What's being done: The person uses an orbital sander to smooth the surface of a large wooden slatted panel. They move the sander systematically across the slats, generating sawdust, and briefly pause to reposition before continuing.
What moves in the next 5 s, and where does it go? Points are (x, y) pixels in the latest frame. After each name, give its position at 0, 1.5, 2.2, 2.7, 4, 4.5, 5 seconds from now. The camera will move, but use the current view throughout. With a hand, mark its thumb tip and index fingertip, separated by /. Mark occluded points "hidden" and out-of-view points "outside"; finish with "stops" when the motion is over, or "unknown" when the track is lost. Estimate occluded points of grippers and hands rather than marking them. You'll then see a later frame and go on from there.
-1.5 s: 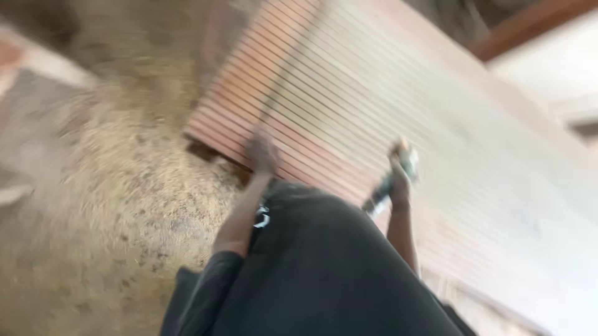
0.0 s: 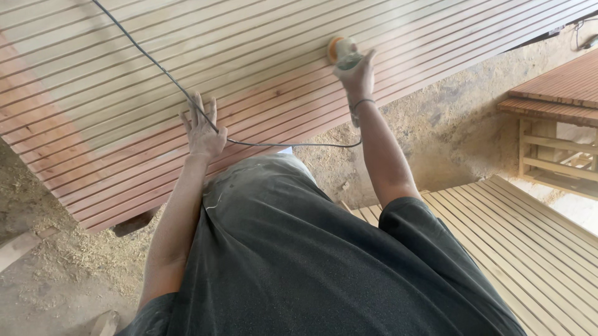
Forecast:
green corded sander with orange pad: (348, 62) (300, 61) (395, 39) (286, 54) (388, 31) (447, 7) (319, 33)
left hand: (223, 130)/(211, 98) (205, 127)/(187, 94) (259, 105)/(255, 72) (191, 123)/(181, 87) (288, 85)/(288, 52) (310, 70)/(311, 33) (220, 88)/(210, 59)
right hand: (334, 67)/(363, 51) (294, 73)/(318, 45) (381, 40)/(409, 32) (277, 63)/(302, 43) (382, 38)/(406, 24) (435, 9)/(462, 2) (311, 43)/(335, 28)

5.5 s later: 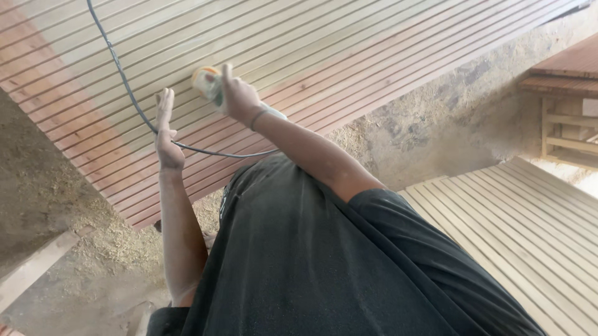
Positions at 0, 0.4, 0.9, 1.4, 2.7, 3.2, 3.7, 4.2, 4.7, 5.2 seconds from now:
green corded sander with orange pad: (215, 90) (236, 75) (360, 15) outside (227, 90) (362, 24) (396, 24) (249, 77) (194, 90) (293, 42)
left hand: (174, 130)/(173, 96) (187, 121)/(172, 100) (270, 74)/(257, 38) (301, 63)/(297, 24) (188, 113)/(163, 103) (259, 91)/(244, 59) (256, 93)/(253, 59) (159, 131)/(140, 108) (149, 134)/(137, 107) (225, 98)/(210, 65)
right hand: (218, 100)/(228, 70) (239, 86)/(249, 48) (353, 28)/(376, 2) outside (227, 101)/(237, 63) (351, 31)/(378, 4) (381, 24)/(412, 15) (245, 89)/(264, 58) (199, 102)/(203, 63) (288, 57)/(312, 20)

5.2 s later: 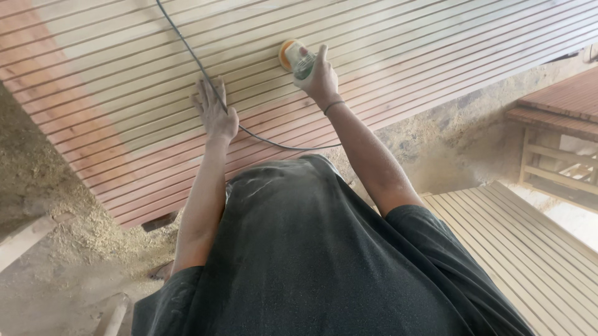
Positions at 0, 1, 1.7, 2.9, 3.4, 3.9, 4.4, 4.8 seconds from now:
green corded sander with orange pad: (302, 63) (416, 18) (221, 82) (390, 23) (340, 23) (193, 83) (234, 65) (326, 32)
left hand: (229, 110)/(217, 76) (266, 81)/(254, 48) (166, 127)/(140, 96) (277, 76)/(270, 39) (240, 91)/(230, 60) (148, 137)/(137, 106) (164, 117)/(143, 87) (230, 81)/(217, 45)
right hand: (296, 77)/(322, 46) (403, 22)/(432, 13) (222, 94)/(235, 56) (376, 30)/(411, 13) (326, 27)/(360, 4) (197, 96)/(206, 58) (235, 80)/(254, 41) (317, 43)/(344, 17)

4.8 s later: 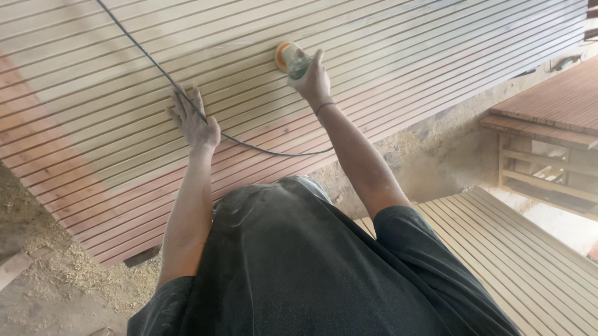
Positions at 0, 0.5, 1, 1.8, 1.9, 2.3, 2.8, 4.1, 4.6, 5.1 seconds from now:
green corded sander with orange pad: (298, 65) (375, 40) (334, 43) (348, 37) (354, 35) (374, 32) (287, 70) (281, 73) (172, 119) (192, 103)
left hand: (207, 116)/(192, 83) (249, 105)/(247, 69) (224, 109)/(210, 81) (222, 105)/(197, 82) (222, 105)/(198, 82) (220, 104)/(197, 80) (222, 111)/(197, 84) (177, 129)/(151, 102) (64, 157)/(40, 144) (80, 160)/(50, 148)
right hand: (290, 76)/(314, 52) (363, 45)/(394, 30) (323, 44)/(351, 29) (337, 46)/(365, 28) (341, 43)/(369, 27) (358, 35)/(383, 30) (283, 82)/(304, 56) (270, 82)/(302, 63) (170, 132)/(183, 102) (191, 117)/(212, 82)

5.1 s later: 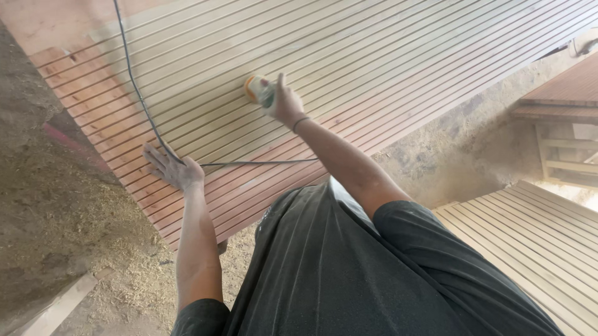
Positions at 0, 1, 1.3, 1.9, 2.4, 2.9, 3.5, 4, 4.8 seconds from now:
green corded sander with orange pad: (265, 93) (410, 26) (361, 26) (220, 105) (285, 76) (385, 31) (367, 46) (245, 97) (339, 42)
left hand: (178, 148)/(153, 140) (295, 93)/(296, 63) (248, 69)/(235, 43) (189, 138)/(163, 119) (224, 124)/(205, 100) (290, 93)/(284, 59) (270, 93)/(255, 71) (201, 127)/(174, 117) (256, 105)/(239, 81)
right hand: (265, 106)/(281, 73) (395, 22)/(428, 18) (344, 13)/outside (223, 119)/(233, 83) (282, 87)/(302, 53) (375, 38)/(397, 25) (357, 52)/(386, 38) (246, 110)/(253, 80) (333, 55)/(356, 28)

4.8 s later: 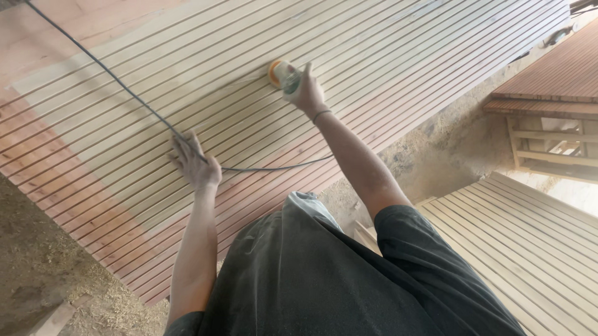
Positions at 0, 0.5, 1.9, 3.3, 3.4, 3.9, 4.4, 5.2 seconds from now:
green corded sander with orange pad: (290, 80) (354, 52) (258, 91) (315, 50) (302, 53) (334, 37) (414, 23) (221, 98)
left hand: (206, 152)/(186, 130) (246, 117)/(233, 93) (194, 171)/(169, 147) (261, 128)/(247, 101) (261, 128)/(247, 103) (269, 122)/(252, 94) (297, 106)/(281, 88) (155, 185)/(122, 184)
right hand: (284, 93)/(306, 65) (341, 55)/(367, 41) (255, 105)/(276, 74) (311, 62)/(330, 42) (299, 67)/(316, 41) (329, 50)/(350, 28) (413, 8)/(415, 15) (218, 112)/(236, 82)

